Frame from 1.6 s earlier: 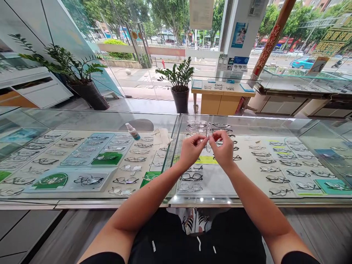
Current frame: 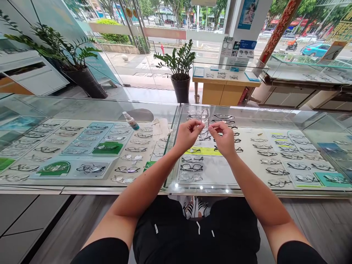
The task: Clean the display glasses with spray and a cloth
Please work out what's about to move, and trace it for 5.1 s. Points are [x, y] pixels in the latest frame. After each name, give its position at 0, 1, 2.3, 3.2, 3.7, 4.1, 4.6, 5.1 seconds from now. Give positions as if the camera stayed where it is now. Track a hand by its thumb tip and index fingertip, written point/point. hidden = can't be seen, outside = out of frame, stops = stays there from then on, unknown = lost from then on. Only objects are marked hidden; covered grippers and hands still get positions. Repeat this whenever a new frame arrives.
black thin-framed eyeglasses: [205, 123] [203, 135] [203, 124] [206, 124] [209, 123] [208, 120] [207, 119] [212, 121]
left hand: [206, 125]/[201, 130] [197, 146]/[197, 147] [201, 124]/[198, 127] [205, 125]/[202, 127] [208, 128]/[205, 129] [205, 124]/[203, 126] [203, 123]/[201, 125] [209, 128]/[207, 130]
right hand: [209, 127]/[209, 129] [223, 121]/[224, 119] [217, 131]/[217, 125] [211, 129]/[218, 128] [208, 128]/[212, 128] [209, 127]/[210, 128] [224, 121]/[223, 122] [210, 127]/[210, 130]

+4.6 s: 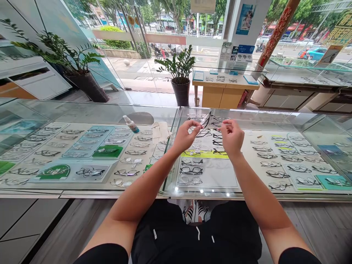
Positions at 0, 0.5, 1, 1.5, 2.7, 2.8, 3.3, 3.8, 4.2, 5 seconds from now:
black thin-framed eyeglasses: [206, 122] [211, 124] [204, 122] [213, 127] [212, 127] [212, 127] [211, 128] [212, 128] [215, 126] [215, 125]
left hand: [201, 126]/[200, 128] [208, 131]/[206, 133] [194, 118]/[193, 121] [207, 132]/[206, 133] [202, 135]/[202, 137] [202, 135]/[202, 137] [203, 135]/[203, 137] [201, 131]/[200, 133] [162, 114]/[166, 117] [136, 123]/[133, 123]
right hand: [223, 124]/[222, 125] [209, 130]/[209, 133] [217, 127]/[220, 128] [202, 135]/[200, 134] [204, 134]/[202, 140] [203, 134]/[202, 141] [204, 135]/[202, 141] [204, 135]/[201, 140] [208, 132]/[202, 137] [211, 131]/[204, 135]

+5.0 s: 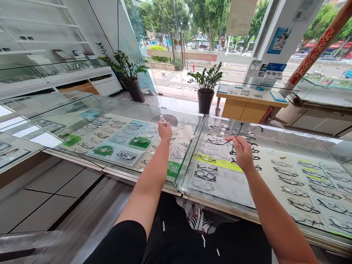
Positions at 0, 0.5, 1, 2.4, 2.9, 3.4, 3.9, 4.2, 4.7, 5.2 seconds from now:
black thin-framed eyeglasses: [238, 135] [237, 131] [244, 113] [244, 111] [250, 110] [248, 114] [244, 115] stops
small spray bottle: [164, 123] [192, 123] [222, 102] hidden [202, 98] [164, 118] stops
left hand: [169, 123]/[166, 123] [185, 102]/[191, 125] [221, 88]/[218, 115] [239, 109]/[222, 132] [192, 85]/[201, 104] [167, 118]/[164, 118] [164, 117]/[163, 114] [180, 118]/[183, 119] [183, 123]/[183, 127] [184, 129]/[180, 127]
right hand: [234, 140]/[226, 142] [235, 132]/[229, 136] [239, 112]/[231, 120] [249, 105]/[240, 112] [257, 105]/[249, 111] [254, 108]/[247, 114] [250, 108]/[245, 114] [250, 108]/[246, 113] [248, 110]/[244, 114] [247, 110]/[243, 114]

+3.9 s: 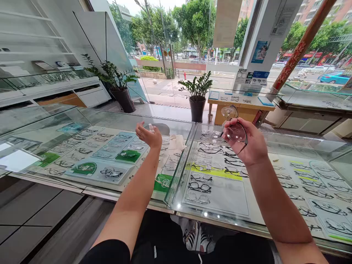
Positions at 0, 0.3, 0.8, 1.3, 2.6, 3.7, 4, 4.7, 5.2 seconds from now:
black thin-framed eyeglasses: [233, 126] [233, 126] [232, 126] [231, 126] [232, 129] [228, 125] [229, 125] [227, 126] [224, 127]
beige cleaning cloth: [177, 143] [177, 143] [177, 143] [176, 144] [176, 136] [216, 129] [215, 130] [216, 131] [212, 131]
left hand: [154, 128]/[152, 125] [170, 128]/[173, 129] [174, 133]/[174, 137] [176, 139]/[172, 137] [173, 123]/[175, 127] [215, 116]/[210, 119] [213, 114]/[208, 118] [219, 118]/[215, 121] [214, 111]/[214, 116]
right hand: [237, 118]/[233, 125] [238, 118]/[235, 124] [237, 120]/[232, 125] [235, 120]/[231, 125] [236, 120]/[231, 126] [231, 119]/[222, 128] [232, 119]/[222, 128] [228, 121]/[219, 130] [224, 123]/[216, 132]

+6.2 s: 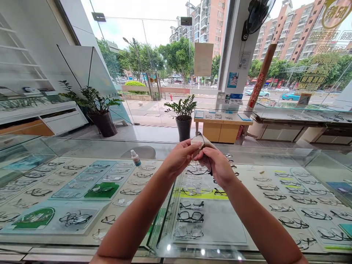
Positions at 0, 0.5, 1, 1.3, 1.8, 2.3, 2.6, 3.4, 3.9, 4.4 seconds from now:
beige cleaning cloth: [201, 144] [202, 144] [198, 149] [205, 147] [208, 145] [207, 145] [202, 146] [210, 143] stops
left hand: [203, 143]/[200, 151] [204, 141]/[200, 151] [205, 144]/[200, 152] [202, 141]/[200, 150] [198, 137]/[199, 145] [200, 138]/[201, 148] [199, 143]/[202, 146] [205, 142]/[203, 146] [205, 142]/[202, 145] [206, 147]/[206, 145]

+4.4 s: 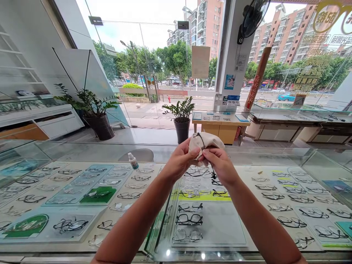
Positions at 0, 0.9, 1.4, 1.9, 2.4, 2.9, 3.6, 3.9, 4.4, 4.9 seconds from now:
black thin-framed eyeglasses: [203, 151] [205, 158] [207, 161] [198, 151] [196, 150] [199, 150] [214, 148] [213, 150] [213, 146] [207, 148]
beige cleaning cloth: [206, 145] [205, 154] [207, 158] [194, 151] [198, 145] [195, 151] [199, 161] [202, 167] [205, 164] [202, 161]
left hand: [203, 148]/[203, 147] [202, 145]/[204, 148] [209, 153]/[210, 152] [194, 138]/[196, 144] [196, 140]/[195, 143] [191, 136]/[195, 142] unknown
right hand: [203, 150]/[199, 159] [211, 144]/[203, 145] [214, 140]/[212, 155] [203, 156]/[200, 158] [197, 158]/[196, 159] [199, 155]/[201, 156] [212, 145]/[214, 147] [209, 146]/[211, 148] [213, 143]/[213, 144] [208, 147]/[210, 147]

